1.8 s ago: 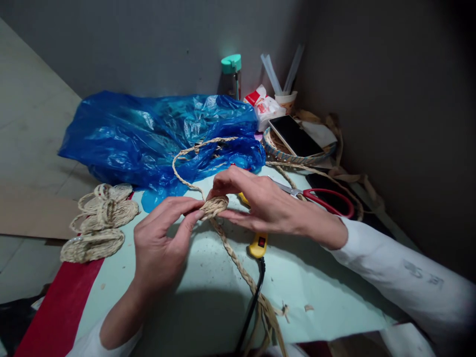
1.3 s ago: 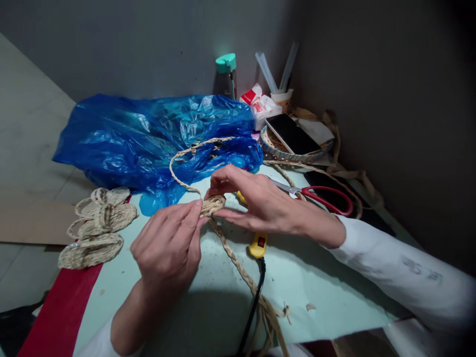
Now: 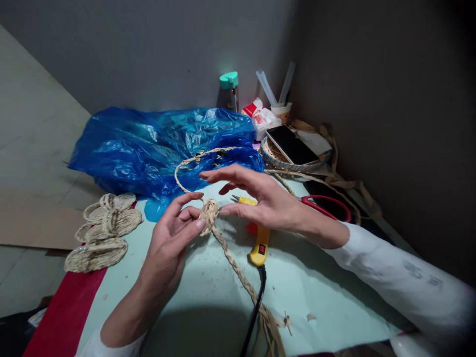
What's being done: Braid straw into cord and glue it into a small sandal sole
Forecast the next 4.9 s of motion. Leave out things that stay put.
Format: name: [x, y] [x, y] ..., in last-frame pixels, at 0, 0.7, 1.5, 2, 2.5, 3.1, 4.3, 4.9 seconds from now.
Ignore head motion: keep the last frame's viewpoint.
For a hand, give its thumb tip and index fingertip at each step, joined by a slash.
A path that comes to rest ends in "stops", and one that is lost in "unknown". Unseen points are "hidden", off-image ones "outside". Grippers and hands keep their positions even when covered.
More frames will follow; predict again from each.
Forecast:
small woven straw sole: [209, 215] [192, 211] [203, 215] [213, 216] [215, 226] [215, 229] [230, 197] [210, 226]
left hand: [207, 217]/[202, 197] [192, 215]/[189, 204] [202, 215]/[201, 211] [207, 216]/[204, 209] [208, 219]/[208, 215] [209, 221]/[209, 220] [182, 199]/[176, 208] [208, 223]/[213, 212]
right hand: [221, 214]/[208, 182] [218, 212]/[219, 221] [222, 211]/[233, 220] [217, 219]/[214, 231] [211, 233]/[214, 247] [215, 234]/[217, 251] [231, 208]/[228, 196] [214, 236]/[207, 198]

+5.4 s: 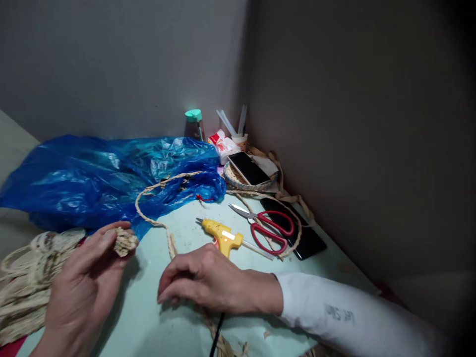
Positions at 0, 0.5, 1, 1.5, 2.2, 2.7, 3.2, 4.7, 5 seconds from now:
small woven straw sole: [138, 244] [118, 235] [156, 240] [154, 247] [162, 234] [184, 250] [183, 255] [163, 248] [162, 249]
red-handled scissors: [265, 225] [265, 225] [265, 225] [265, 225] [265, 225] [265, 225] [265, 225] [258, 224] [254, 221]
right hand: [156, 294]/[164, 298] [162, 335]/[193, 317] [249, 208]/[254, 210] [246, 206]/[247, 204] [244, 203]/[240, 201] [190, 260]/[191, 254] [190, 262]/[200, 265] [255, 214]/[255, 213] [247, 205]/[245, 205]

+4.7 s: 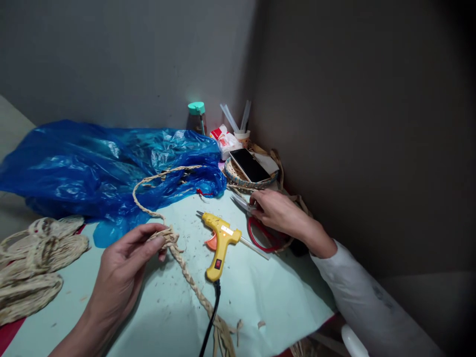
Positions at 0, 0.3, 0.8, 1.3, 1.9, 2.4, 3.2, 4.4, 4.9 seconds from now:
small woven straw sole: [164, 238] [163, 239] [141, 225] [130, 223] [133, 226] [143, 227] [158, 229] [156, 231] [142, 224]
red-handled scissors: [257, 220] [253, 217] [224, 208] stops
long braided straw cord: [140, 183] [140, 183] [140, 183] [140, 183] [140, 183] [140, 183] [142, 182] [148, 181] [152, 178]
short straw scrap: hidden hidden [171, 241] [171, 241] [172, 240] [206, 233] [272, 310] stops
left hand: [166, 235]/[163, 231] [164, 236]/[163, 230] [140, 224]/[138, 218] [130, 220]/[128, 216] [131, 222]/[132, 217] [143, 226]/[141, 220] [158, 229]/[154, 223] [157, 229]/[155, 222] [141, 224]/[139, 218]
right hand: [254, 210]/[254, 209] [247, 201]/[245, 201] [224, 203]/[223, 202] [248, 204]/[249, 201] [186, 245]/[186, 248] [226, 228]/[217, 233] [255, 210]/[257, 210] [244, 196]/[243, 200] [247, 191]/[249, 192]

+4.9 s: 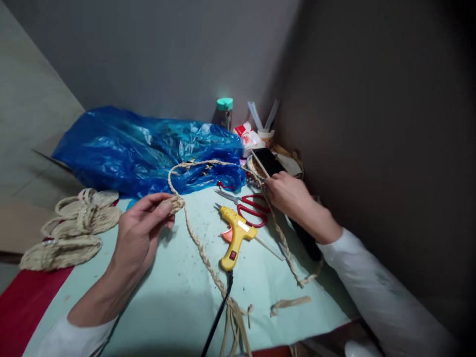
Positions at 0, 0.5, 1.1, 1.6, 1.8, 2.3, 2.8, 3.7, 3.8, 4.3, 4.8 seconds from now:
small woven straw sole: [174, 204] [184, 217] [197, 233] [200, 234] [200, 235] [199, 235] [200, 238] [203, 235] [204, 232] [192, 224] [188, 221]
left hand: [174, 205]/[171, 199] [187, 214]/[187, 209] [200, 231]/[201, 227] [201, 231]/[205, 226] [202, 231]/[206, 228] [201, 231]/[204, 228] [203, 230]/[208, 230] [209, 233]/[211, 227] [208, 232]/[208, 225] [193, 220]/[194, 219] [187, 216]/[189, 216]
right hand: [267, 190]/[269, 192] [254, 202]/[239, 193] [238, 233]/[226, 226] [232, 239]/[217, 228] [231, 240]/[218, 231] [233, 236]/[220, 231] [231, 234]/[221, 237] [225, 232]/[221, 238] [226, 232]/[220, 233] [269, 201]/[267, 202] [230, 259]/[232, 264]

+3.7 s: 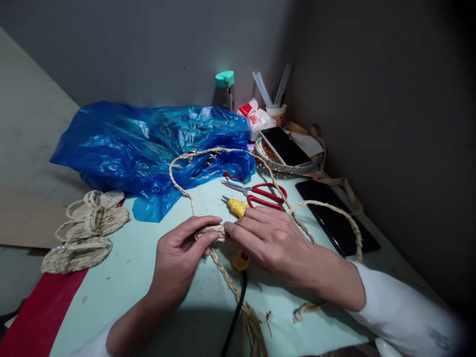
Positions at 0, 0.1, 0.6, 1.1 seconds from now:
small woven straw sole: [210, 233] [212, 230] [197, 222] [191, 220]
yellow hot glue gun: [239, 209] [239, 209] [239, 209] [248, 224]
left hand: [217, 231]/[219, 224] [216, 230]/[215, 221] [198, 217]/[199, 216] [190, 213]/[192, 214]
right hand: [235, 231]/[231, 236] [236, 230]/[230, 230] [286, 189]/[284, 190] [244, 258]/[246, 262]

